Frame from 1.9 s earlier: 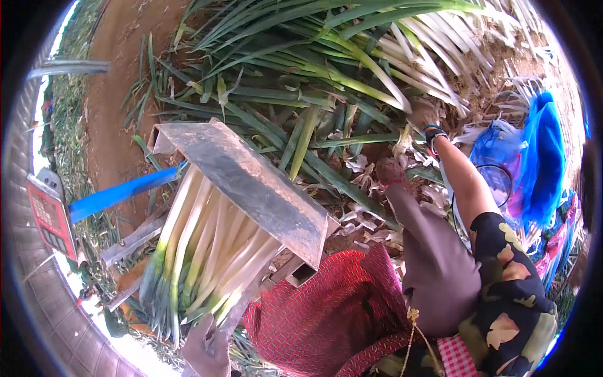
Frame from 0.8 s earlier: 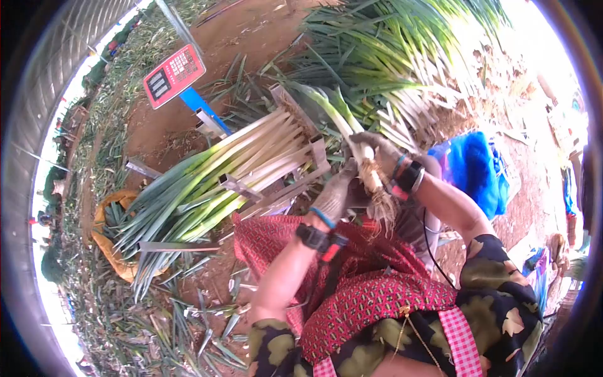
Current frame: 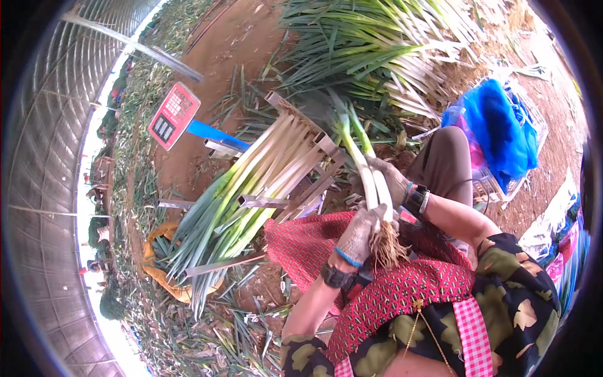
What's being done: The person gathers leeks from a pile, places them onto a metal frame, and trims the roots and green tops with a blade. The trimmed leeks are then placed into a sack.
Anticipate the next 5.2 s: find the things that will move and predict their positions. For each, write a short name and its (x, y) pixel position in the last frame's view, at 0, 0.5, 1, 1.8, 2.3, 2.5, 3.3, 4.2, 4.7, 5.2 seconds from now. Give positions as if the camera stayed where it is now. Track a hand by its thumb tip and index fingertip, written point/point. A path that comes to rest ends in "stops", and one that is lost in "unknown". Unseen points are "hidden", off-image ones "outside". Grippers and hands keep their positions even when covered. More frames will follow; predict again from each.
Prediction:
small bunch of leeks: (358, 151) (370, 125) (372, 141) (185, 185) (229, 216) (227, 219) (237, 202) hidden hidden hidden
single leek: hidden hidden hidden hidden hidden hidden hidden hidden (396, 65) (392, 0)
left hand: (384, 206)/(391, 210) (403, 239)/(413, 200) (241, 274)/(247, 267) (229, 252)/(225, 249) (249, 194)/(234, 190) (249, 197)/(236, 193) (176, 219)/(177, 224) (221, 252)/(208, 238) (241, 207)/(228, 199) (225, 214)/(212, 212)
right hand: (370, 158)/(359, 169) (384, 113)/(362, 123) (360, 127)/(352, 136) (230, 167)/(208, 155) (271, 196)/(257, 175) (276, 185)/(256, 174) (273, 183)/(260, 171) (351, 68)/(345, 56) (425, 57)/(421, 50) (406, 16)/(412, 9)

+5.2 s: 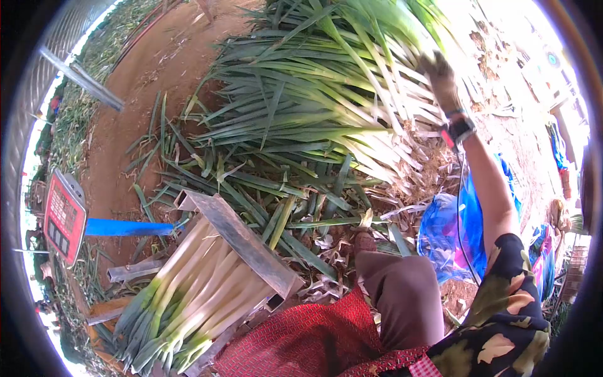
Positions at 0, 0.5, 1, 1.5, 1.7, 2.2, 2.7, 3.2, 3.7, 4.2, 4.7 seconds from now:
small bunch of leeks: (369, 58) (369, 51) (364, 68) (362, 183) (336, 261) (333, 264) (333, 287) (350, 314) (352, 366) (369, 340) hidden
left hand: outside/(154, 367) outside/(161, 369) outside outside (360, 352)/(367, 333) (345, 327)/(349, 324) (348, 347)/(352, 342) (376, 375)/(379, 367) outside outside outside
right hand: (421, 61)/(429, 51) (366, 103)/(389, 73) (375, 132)/(378, 126) (394, 266)/(363, 252) (348, 317)/(340, 315) (343, 306)/(339, 300) (341, 327)/(336, 316) (362, 330)/(338, 328) (367, 370)/(343, 368) (394, 362)/(362, 342) unknown

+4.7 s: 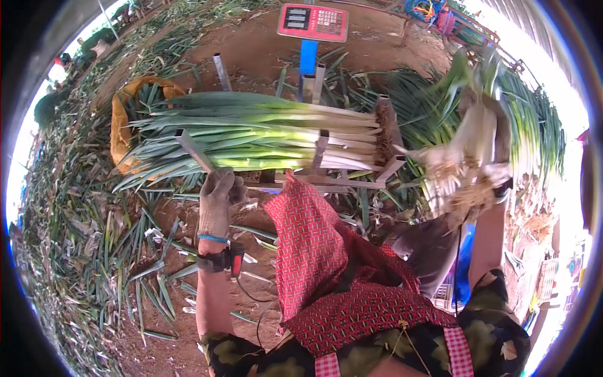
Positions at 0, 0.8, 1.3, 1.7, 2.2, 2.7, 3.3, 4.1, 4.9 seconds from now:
small bunch of leeks: (476, 123) (288, 105) (300, 120) (300, 119) (275, 112) (275, 112) (275, 112) hidden hidden
left hand: (229, 175)/(234, 172) (295, 103)/(289, 85) (287, 122)/(281, 104) (285, 120)/(280, 103) (305, 146)/(302, 132) (318, 205)/(313, 207) (324, 229)/(322, 229) (147, 217)/(147, 208) (146, 143)/(149, 138)
right hand: (488, 98)/(471, 91) (337, 125)/(320, 107) (332, 129)/(337, 111) (333, 130)/(338, 113) (370, 211)/(374, 207) (353, 235)/(350, 229) (339, 247)/(340, 246) (208, 92)/(222, 91) (217, 89)/(219, 92)

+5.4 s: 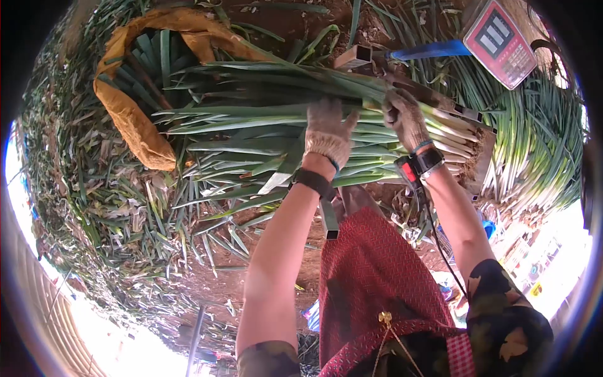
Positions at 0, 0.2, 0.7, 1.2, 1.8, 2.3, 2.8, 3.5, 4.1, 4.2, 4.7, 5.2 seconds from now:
orange woven sack: (155, 80) (155, 80) (155, 80) (155, 80) (155, 80) (155, 80) (163, 98) (158, 109) (163, 91) stops
long knife with wooden handle: hidden hidden hidden hidden hidden hidden (132, 100) (131, 98) (175, 93) (200, 87) (340, 121) (334, 120)
thin wilted leek leaf: (325, 75) (409, 72) (455, 133) (482, 213) (429, 217) hidden hidden hidden hidden hidden hidden hidden
left hand: (349, 136)/(357, 109) (341, 139)/(352, 119) (339, 140)/(349, 119) (340, 139)/(350, 118) (335, 179)/(331, 155) (199, 222)/(190, 210) (150, 142)/(149, 146) (122, 190)/(124, 189) (120, 179)/(122, 178) (112, 173)/(111, 170) (284, 157)/(277, 135) (259, 67)/(265, 48)
right hand: (391, 91)/(391, 96) (440, 83)/(439, 87) (495, 148)/(492, 149) (494, 266)/(493, 267) (433, 241)/(434, 227) (326, 174)/(328, 168) (155, 128)/(154, 119) (144, 132)/(153, 128) (178, 197)/(189, 181) (196, 202)/(211, 184) (286, 225)/(294, 214) (303, 217)/(311, 212)

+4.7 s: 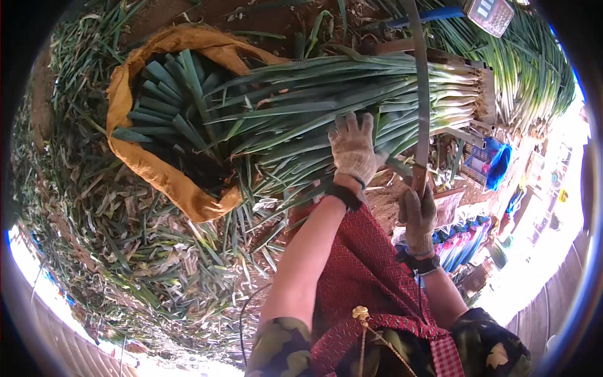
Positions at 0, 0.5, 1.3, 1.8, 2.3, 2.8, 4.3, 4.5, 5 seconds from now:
long knife with wooden handle: (423, 99) (389, 97) (368, 95) (375, 92) (372, 93) (378, 120) hidden hidden hidden
bunch of green leek tops: (301, 118) (301, 118) (301, 118) (315, 127) (312, 130) (315, 129) (343, 169) (328, 159) (162, 145)
left hand: (377, 139)/(364, 122) (326, 64)/(329, 46) (324, 29)/(316, 28) (328, 75)/(326, 76) (331, 84)/(327, 84) (343, 90)/(340, 94) (316, 141)/(304, 130) (288, 136)/(277, 128) (125, 161)/(111, 171)
right hand: (410, 191)/(407, 181) (400, 184)/(400, 179) (393, 153)/(394, 140) (404, 163)/(405, 152) (397, 146)/(397, 141) (397, 161)/(401, 161) (370, 188)/(370, 181) (356, 185)/(355, 176) (195, 111)/(201, 102)

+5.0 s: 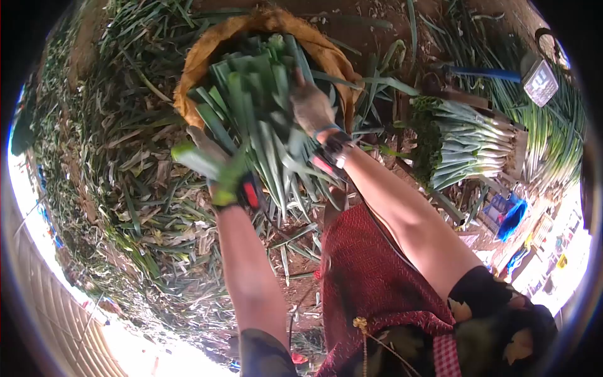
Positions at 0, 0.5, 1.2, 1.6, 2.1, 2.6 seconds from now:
orange woven sack: (266, 85) (266, 85) (278, 89) (282, 90) (293, 76) (316, 67)
long knife with wooden handle: hidden (351, 53) (360, 65) (367, 38) (316, 10) (380, 38)
bunch of green leek tops: (256, 118) (263, 95) (262, 95) (261, 95) (253, 99) (304, 84)
left hand: (216, 119)/(182, 125) (279, 110)/(232, 112) (309, 104)/(296, 92) (313, 97)/(299, 90) (321, 102)/(305, 87) (319, 67)/(291, 55)
right hand: (294, 98)/(299, 92) (351, 97)/(356, 92) (338, 120)/(346, 116) (376, 80)/(385, 76) (323, 63)/(318, 54) (379, 95)/(384, 91)

